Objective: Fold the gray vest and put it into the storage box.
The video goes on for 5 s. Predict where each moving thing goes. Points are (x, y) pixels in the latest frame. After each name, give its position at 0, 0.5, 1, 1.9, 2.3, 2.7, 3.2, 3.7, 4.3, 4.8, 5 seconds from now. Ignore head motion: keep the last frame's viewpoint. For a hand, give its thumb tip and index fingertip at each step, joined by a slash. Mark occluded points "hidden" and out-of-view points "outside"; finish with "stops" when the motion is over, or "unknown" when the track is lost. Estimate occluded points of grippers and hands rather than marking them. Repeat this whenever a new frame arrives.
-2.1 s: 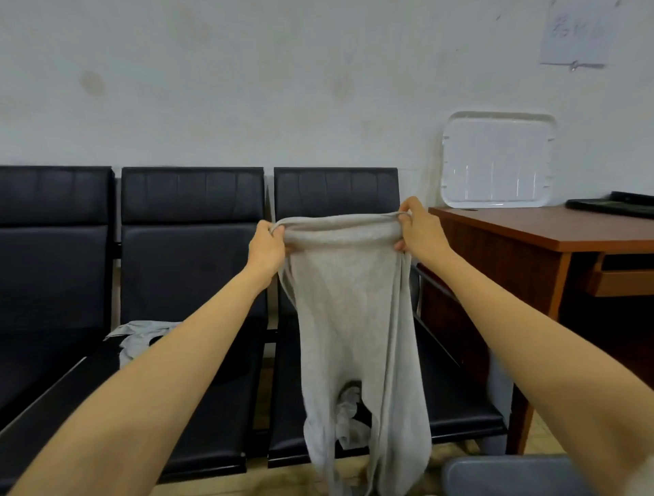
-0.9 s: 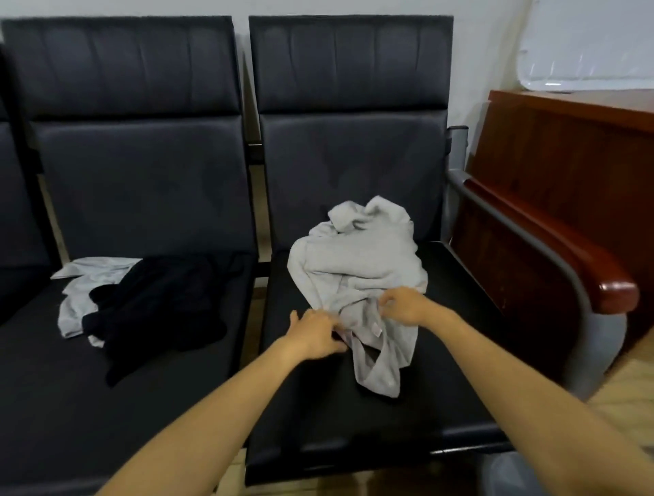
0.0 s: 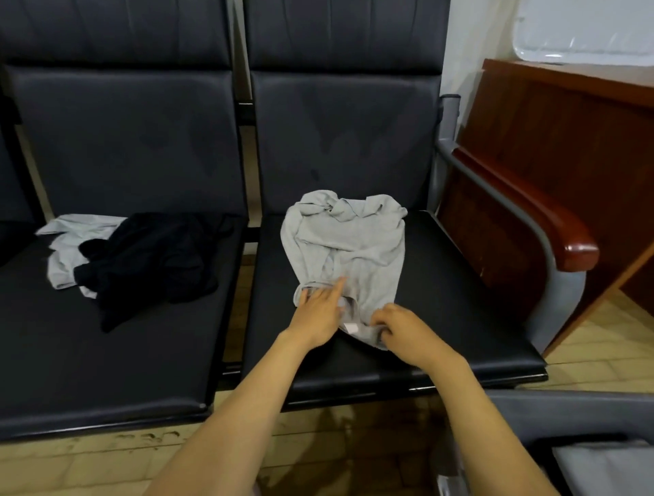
gray vest: (347, 256) (346, 267) (344, 271) (336, 280) (344, 259) (351, 143) (339, 267) outside (326, 325) (315, 343) (319, 338)
left hand: (338, 305)/(343, 273) (334, 303)/(325, 298) (298, 279)/(298, 298) (275, 271)/(287, 278) (284, 236)/(285, 226) outside (254, 71)/(263, 62) outside (267, 335)/(280, 321) (249, 342)/(251, 353) (258, 316)/(258, 313)
right hand: (385, 327)/(370, 324) (411, 297)/(408, 300) (412, 294)/(416, 287) (403, 300)/(411, 299) (416, 240)/(407, 233) outside (449, 66)/(433, 49) outside (416, 325)/(403, 321) (384, 336)/(386, 348) (362, 303)/(363, 299)

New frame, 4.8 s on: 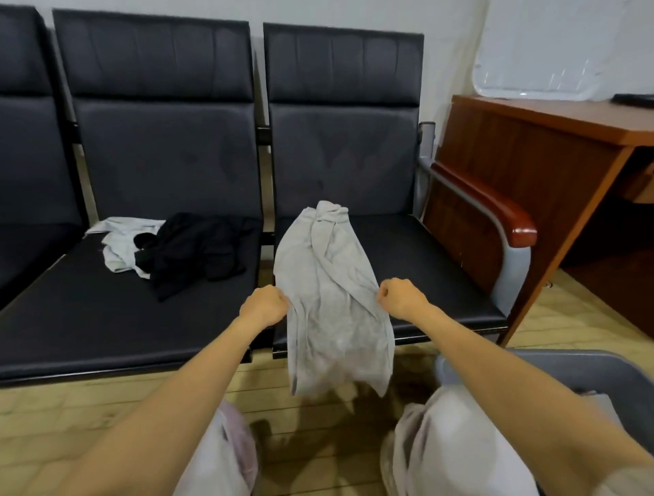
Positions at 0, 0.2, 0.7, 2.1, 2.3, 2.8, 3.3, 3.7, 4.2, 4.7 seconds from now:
gray vest: (332, 302) (333, 304) (332, 302) (346, 304) (346, 305) (346, 306) (345, 305) (346, 308) (345, 312) (348, 307)
left hand: (282, 300)/(282, 311) (285, 286)/(284, 286) (288, 273)/(283, 273) (287, 291)/(282, 290) (288, 273)/(281, 282) (296, 280)/(290, 281) (251, 275)/(250, 281) (270, 276)/(277, 267) (276, 282)/(278, 280) (278, 285)/(289, 270)
right hand: (384, 295)/(385, 304) (366, 276)/(366, 274) (364, 253)/(365, 257) (424, 277)/(430, 275) (409, 271)/(411, 274) (406, 266)/(409, 265) (434, 255)/(438, 258) (418, 275)/(421, 274) (409, 264)/(411, 278) (425, 262)/(411, 258)

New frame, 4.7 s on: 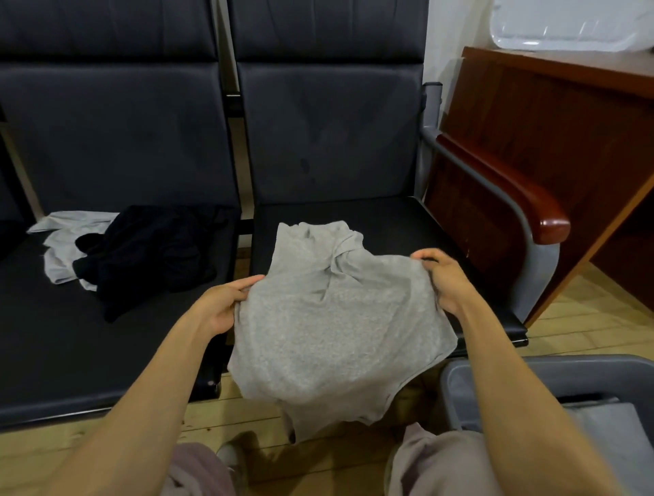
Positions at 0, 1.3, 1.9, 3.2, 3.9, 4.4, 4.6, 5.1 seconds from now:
gray vest: (335, 322) (366, 335) (352, 283) (337, 317) (333, 285) (330, 292) (331, 288) (330, 286)
left hand: (251, 298)/(265, 278) (205, 209)/(221, 212) (249, 263)/(260, 227) (270, 233)/(262, 230) (281, 258)/(269, 241) (262, 286)/(262, 288) (265, 261)/(260, 253) (303, 323)/(303, 312)
right hand: (428, 265)/(412, 260) (543, 206)/(523, 202) (463, 215)/(451, 199) (402, 223)/(396, 223) (382, 248)/(389, 236) (394, 278)/(400, 275) (395, 248)/(396, 239) (355, 315)/(357, 299)

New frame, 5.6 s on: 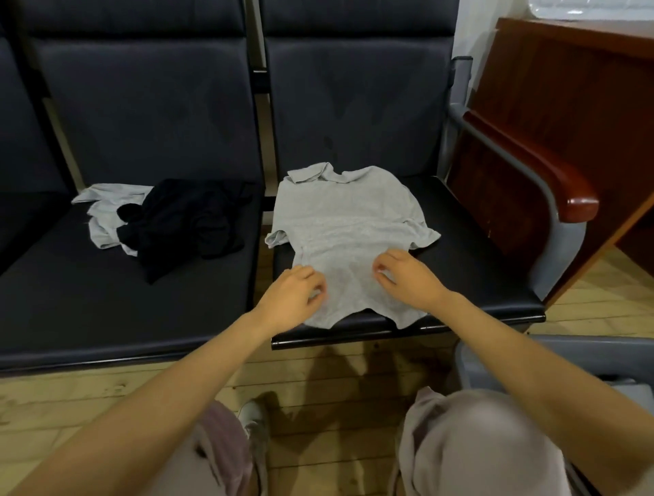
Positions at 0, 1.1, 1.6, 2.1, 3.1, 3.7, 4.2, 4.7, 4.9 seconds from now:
gray vest: (349, 243) (386, 292) (358, 259) (346, 282) (358, 258) (370, 256) (377, 257) stops
left hand: (326, 292)/(323, 286) (333, 217)/(336, 232) (287, 155)/(287, 147) (293, 205)/(293, 198) (320, 313)/(292, 286) (273, 267)/(277, 274) (290, 309)/(285, 279) (312, 290)/(321, 278) (357, 295)/(351, 272)
right hand: (376, 272)/(375, 269) (498, 217)/(497, 204) (406, 137)/(424, 128) (357, 200)/(365, 196) (375, 274)/(383, 252) (392, 271)/(403, 248) (347, 282)/(344, 265) (363, 278)/(358, 263) (433, 267)/(436, 248)

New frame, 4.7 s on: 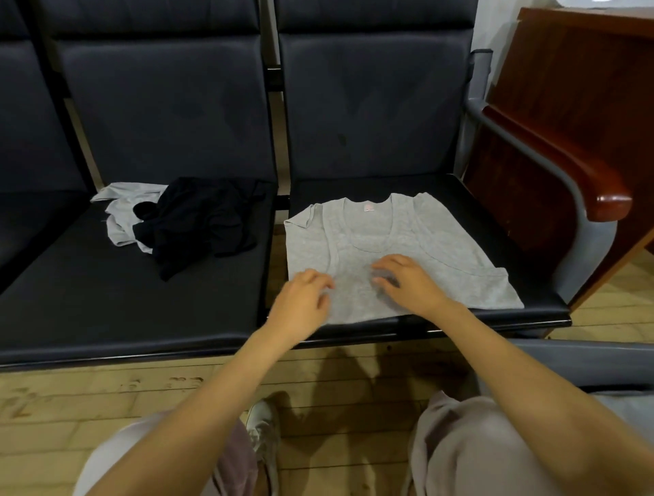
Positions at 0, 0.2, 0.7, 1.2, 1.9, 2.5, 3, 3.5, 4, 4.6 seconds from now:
gray vest: (386, 261) (386, 261) (383, 258) (380, 260) (386, 261) (388, 256) (395, 260) (369, 262) (369, 262) (353, 259)
left hand: (324, 290)/(334, 279) (370, 296)/(364, 273) (367, 297)/(357, 272) (326, 291)/(336, 277) (305, 301)/(298, 299) (368, 279)/(359, 272) (373, 292)/(361, 270) (337, 283)/(321, 266) (437, 321)/(431, 305) (415, 274)/(410, 254)
right hand: (376, 279)/(371, 264) (449, 268)/(452, 249) (497, 267)/(504, 264) (458, 276)/(454, 273) (292, 224)/(296, 209) (338, 173)/(340, 179) (338, 228)/(334, 216) (317, 230)/(316, 214) (420, 225)/(424, 210) (402, 199)/(397, 193)

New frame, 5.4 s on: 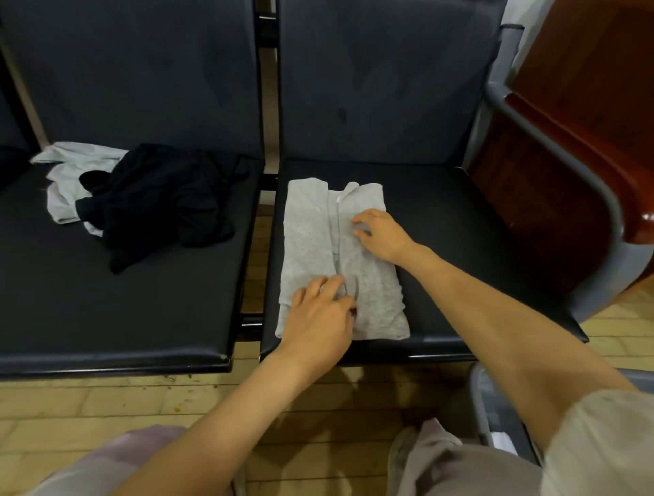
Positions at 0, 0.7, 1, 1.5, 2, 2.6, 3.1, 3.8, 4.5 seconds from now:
gray vest: (340, 261) (339, 259) (341, 263) (352, 278) (361, 274) (362, 278) (360, 278) (364, 281) (369, 321)
left hand: (353, 304)/(358, 291) (360, 313)/(360, 287) (314, 342)/(318, 310) (308, 316)/(321, 304) (326, 240)/(296, 226) (371, 300)/(381, 270) (399, 335)/(420, 308) (353, 277)/(331, 237) (342, 304)/(312, 287)
right hand: (357, 229)/(354, 218) (345, 218)/(343, 202) (388, 337)/(379, 315) (404, 312)/(394, 309) (393, 251)/(404, 236) (395, 235)/(395, 229) (400, 225)/(404, 229) (401, 258)/(406, 237) (416, 307)/(415, 288)

